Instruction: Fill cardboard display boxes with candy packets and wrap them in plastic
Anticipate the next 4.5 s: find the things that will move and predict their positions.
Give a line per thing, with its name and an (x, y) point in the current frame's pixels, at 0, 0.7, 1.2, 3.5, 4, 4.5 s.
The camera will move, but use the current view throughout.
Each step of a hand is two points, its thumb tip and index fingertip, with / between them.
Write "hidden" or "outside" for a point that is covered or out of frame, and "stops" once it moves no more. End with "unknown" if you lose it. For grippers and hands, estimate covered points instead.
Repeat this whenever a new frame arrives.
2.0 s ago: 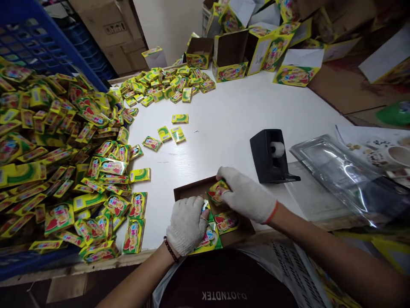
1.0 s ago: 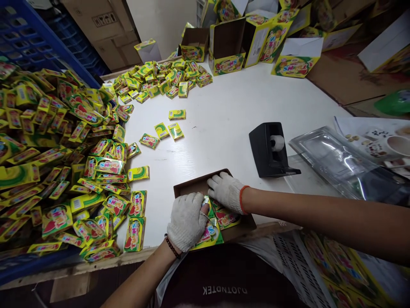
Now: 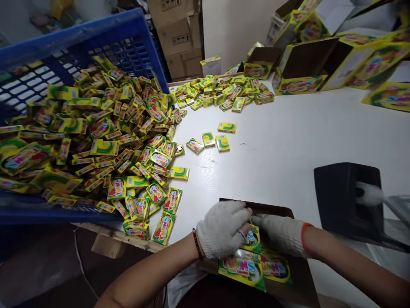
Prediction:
thick stack of candy packets: hidden (222, 168) (224, 174) (253, 155) (239, 173) (246, 164)
yellow-green candy packet: (179, 173) (224, 170) (226, 176) hidden hidden hidden
yellow-green candy packet: (195, 146) (191, 143) (211, 155) hidden hidden hidden
yellow-green candy packet: (222, 144) (222, 144) (222, 144) (238, 142) hidden hidden
left hand: (242, 221)/(247, 208) (206, 143)/(206, 143) (206, 162)/(208, 154) (233, 135)/(245, 140) (232, 134)/(233, 123) (228, 134)/(226, 129)

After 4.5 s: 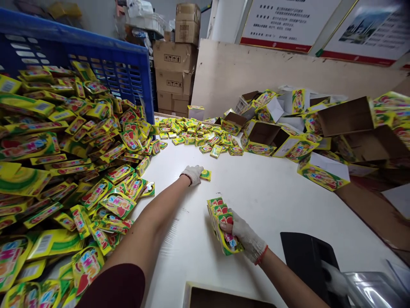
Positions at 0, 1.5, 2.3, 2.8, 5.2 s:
thick stack of candy packets: (224, 226) (225, 224) outside outside hidden
right hand: (220, 224)/(219, 213) (225, 239)/(228, 208) outside/(227, 299) outside/(210, 289) unknown

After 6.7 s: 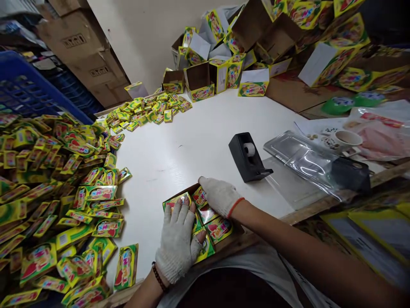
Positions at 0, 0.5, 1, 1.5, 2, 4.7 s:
open cardboard display box: (202, 224) (200, 222) (201, 221) (201, 221) (200, 221) (204, 213)
left hand: (200, 228)/(194, 204) (202, 229)/(196, 205) (202, 229)/(195, 205) (201, 229)/(196, 205) (200, 230)/(195, 204) (189, 221)/(195, 201)
right hand: (208, 191)/(202, 186) (203, 189)/(200, 187) (207, 190)/(203, 189) (205, 192)/(202, 192) (207, 200)/(202, 192) unknown

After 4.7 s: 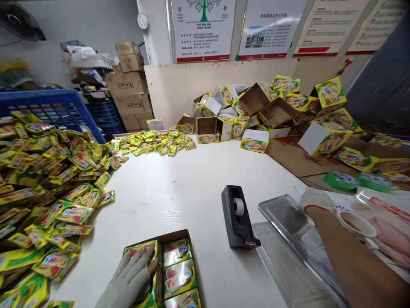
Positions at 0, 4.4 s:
open cardboard display box: (163, 278) outside
left hand: (145, 284)/(158, 256) outside

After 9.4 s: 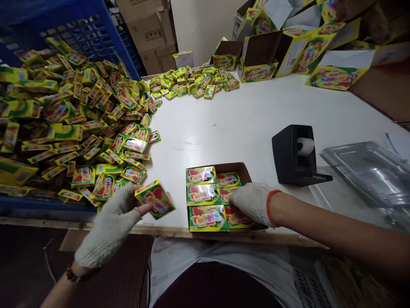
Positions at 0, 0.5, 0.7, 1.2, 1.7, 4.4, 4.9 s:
small bunch of candy packets: (154, 199) (210, 190) (210, 177) (235, 193) hidden hidden hidden
yellow-green candy packet: hidden (110, 208) (110, 208) (110, 208) (108, 196) hidden (236, 216)
yellow-green candy packet: hidden hidden hidden hidden hidden (109, 212) (123, 204)
left hand: (154, 200)/(150, 193) (207, 188)/(197, 175) (208, 180)/(194, 169) (158, 192)/(157, 188) (119, 195)/(118, 196) (173, 196)/(168, 178) (118, 212)/(118, 207)
right hand: (250, 216)/(240, 209) (239, 220)/(229, 212) (231, 190)/(227, 190) (241, 189)/(239, 193) unknown

